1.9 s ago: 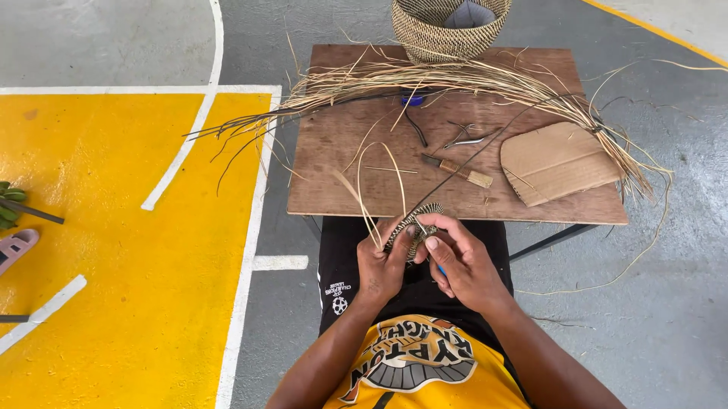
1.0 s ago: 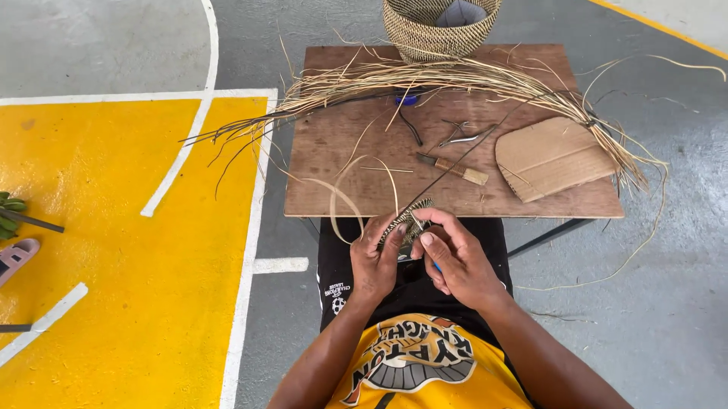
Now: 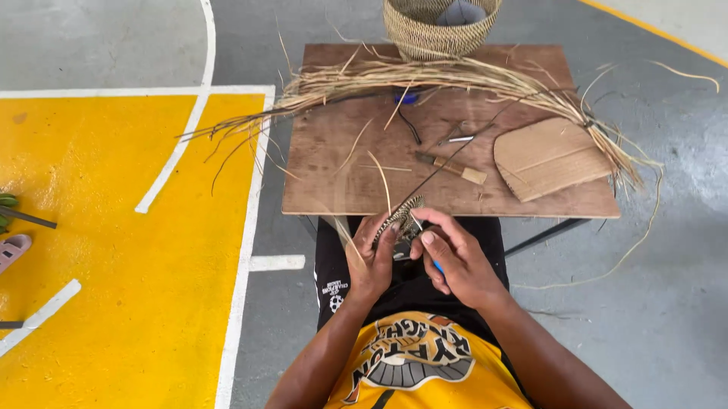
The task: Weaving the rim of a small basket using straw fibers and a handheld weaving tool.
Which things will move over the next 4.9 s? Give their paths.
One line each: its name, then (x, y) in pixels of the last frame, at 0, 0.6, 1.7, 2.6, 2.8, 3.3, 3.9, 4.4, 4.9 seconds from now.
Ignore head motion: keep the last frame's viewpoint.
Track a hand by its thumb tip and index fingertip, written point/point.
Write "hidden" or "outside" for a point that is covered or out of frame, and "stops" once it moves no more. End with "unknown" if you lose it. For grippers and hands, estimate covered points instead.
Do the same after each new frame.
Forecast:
blue-handled weaving awl: (431, 252) (429, 256) (430, 259) (430, 260) (437, 268) (435, 266) (459, 230) (445, 195) hidden
long pale straw strand: (375, 165) (386, 173) (435, 256) (464, 312) (430, 279) (432, 307) (457, 256) (406, 161) (416, 141)
left hand: (394, 227)/(394, 208) (400, 232)/(399, 211) (390, 232)/(389, 211) (398, 241)/(400, 218) (393, 234)/(391, 213) (398, 242)/(397, 220) (393, 231)/(386, 218) (397, 230)/(391, 215) (388, 213)/(384, 199)
right hand: (427, 238)/(414, 215) (425, 239)/(413, 222) (423, 241)/(408, 219) (424, 240)/(412, 222) (429, 241)/(413, 220) (428, 239)/(413, 223) (432, 225)/(433, 213) (413, 194)/(412, 207) (684, 57)/(663, 70)

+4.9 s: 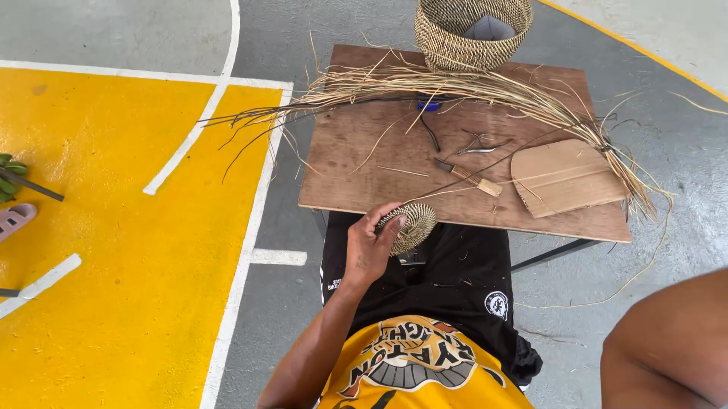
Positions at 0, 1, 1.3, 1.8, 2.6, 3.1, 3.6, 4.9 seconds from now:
blue-handled weaving awl: hidden hidden hidden (443, 216) (612, 127) (482, 219) (472, 222) (446, 234)
long pale straw strand: (439, 150) (470, 106) (484, 119) (412, 306) (539, 125) (468, 128) (468, 130) (459, 148)
left hand: (402, 218)/(399, 204) (420, 228)/(418, 205) (418, 229)/(419, 205) (414, 235)/(415, 222) (407, 231)/(409, 221) (413, 223)/(413, 206) stops
right hand: (712, 94)/(690, 104) (432, 213)/(432, 202) (424, 221)/(424, 211) (426, 222)/(425, 215) (643, 63)/(627, 86) (451, 209)/(458, 195) (442, 210)/(445, 200) (424, 224)/(425, 217)

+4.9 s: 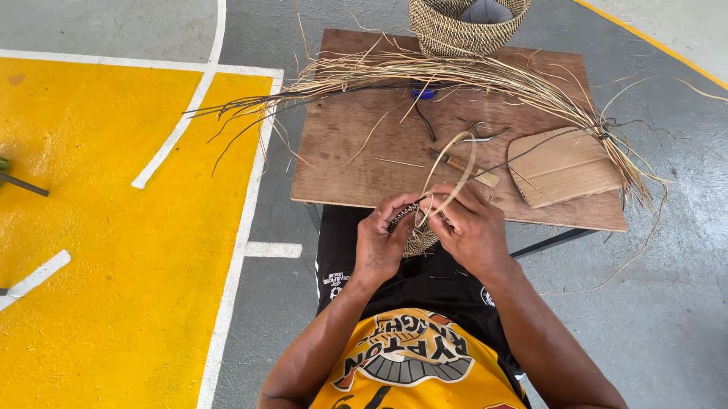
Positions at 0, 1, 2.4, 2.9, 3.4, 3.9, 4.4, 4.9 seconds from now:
blue-handled weaving awl: (449, 223) (448, 212) hidden hidden (439, 211) (434, 218) (442, 212) (468, 175)
long pale straw strand: (464, 134) (433, 283) (409, 336) (408, 322) (507, 331) (426, 348) (420, 305) (420, 300)
left hand: (415, 217)/(417, 197) (415, 229)/(414, 215) (421, 234)/(419, 223) (409, 225)/(410, 208) (410, 231)/(413, 221) (414, 235)/(416, 227) stops
right hand: (427, 213)/(428, 205) (415, 207)/(424, 207) (422, 204)/(439, 204) (422, 216)/(439, 215) (432, 223)/(424, 217) (429, 227)/(431, 223) (430, 233)/(426, 225) (450, 198)/(448, 195)

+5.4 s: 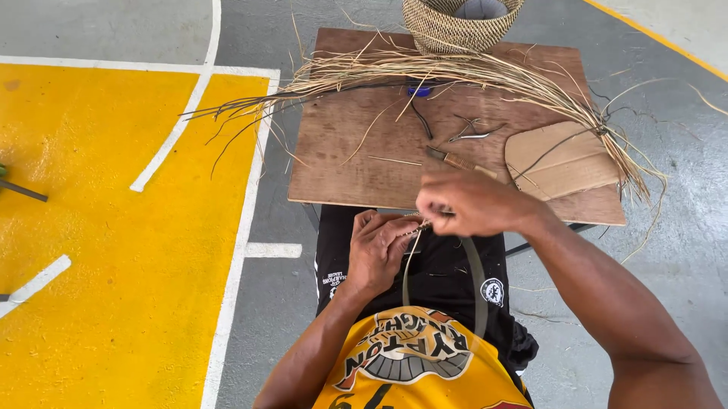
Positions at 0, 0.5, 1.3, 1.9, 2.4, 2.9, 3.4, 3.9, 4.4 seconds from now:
blue-handled weaving awl: (444, 211) (443, 212) (465, 231) (459, 225) (442, 230) (439, 226) (438, 230) hidden hidden
long pale straw strand: (455, 335) (416, 296) (447, 143) (445, 154) (433, 161) (433, 163) (432, 167) (424, 226) (432, 196)
left hand: (413, 233)/(415, 224) (408, 232)/(407, 220) (408, 221)/(409, 211) (411, 220)/(410, 210) (410, 221)/(408, 209) (410, 225)/(409, 212) (409, 225)/(409, 213) stops
right hand: (435, 222)/(438, 217) (419, 209)/(424, 206) (446, 203)/(452, 183) (428, 216)/(431, 204) (422, 216)/(424, 206) (421, 217)/(425, 208) (419, 219)/(422, 212) (432, 195)/(431, 184) (438, 161)/(432, 147)

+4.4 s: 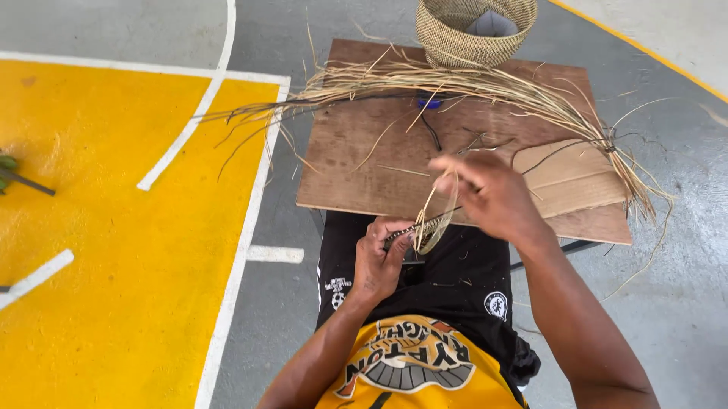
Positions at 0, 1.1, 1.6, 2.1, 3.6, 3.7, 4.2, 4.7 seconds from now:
blue-handled weaving awl: hidden hidden hidden hidden (469, 228) (469, 229) (452, 239) (454, 237)
long pale straw strand: (438, 204) (397, 139) (468, 289) (434, 309) (450, 172) (449, 173) (436, 183) (420, 199)
right hand: (445, 170)/(439, 156) (445, 141)/(469, 158) (434, 207)/(430, 202) (434, 220)/(433, 216) (436, 225)/(439, 214) (434, 223)/(438, 213) (429, 230)/(430, 220) (437, 219)/(437, 206)

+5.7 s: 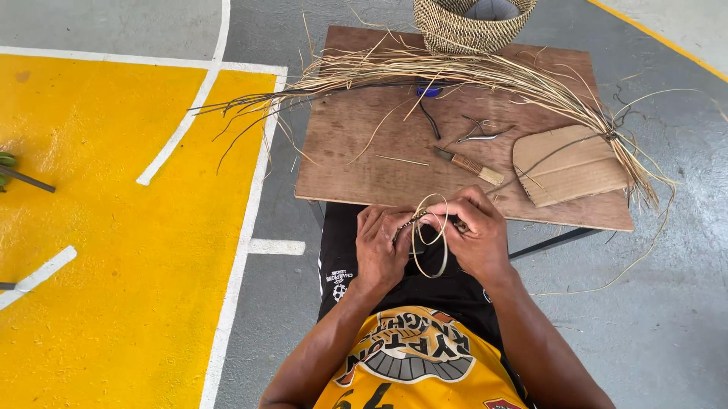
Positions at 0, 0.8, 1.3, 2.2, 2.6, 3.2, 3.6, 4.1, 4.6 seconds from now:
small round woven basket piece: (416, 222) (416, 228) (416, 230) (399, 228) (404, 229) (403, 228) (406, 224) stops
blue-handled weaving awl: (460, 226) (459, 235) (469, 227) (485, 237) (455, 218) (448, 205) hidden hidden hidden
long pale straw strand: (430, 256) (419, 242) (422, 243) (412, 248) (414, 249) (416, 211) (400, 207) (410, 226) (402, 255)
left hand: (416, 223)/(413, 214) (415, 229)/(410, 220) (417, 233)/(411, 226) (400, 229)/(397, 220) (404, 231)/(401, 222) (408, 228)/(403, 219) (406, 223)/(405, 217) (406, 227)/(407, 218) (416, 224)/(408, 215)
right hand: (426, 218)/(433, 207) (451, 209)/(446, 191) (465, 198)/(460, 186) (464, 198)/(453, 211) (426, 221)/(426, 206) (418, 204)/(417, 198) (412, 201)/(405, 177) (415, 205)/(411, 195) (412, 202)/(409, 195)

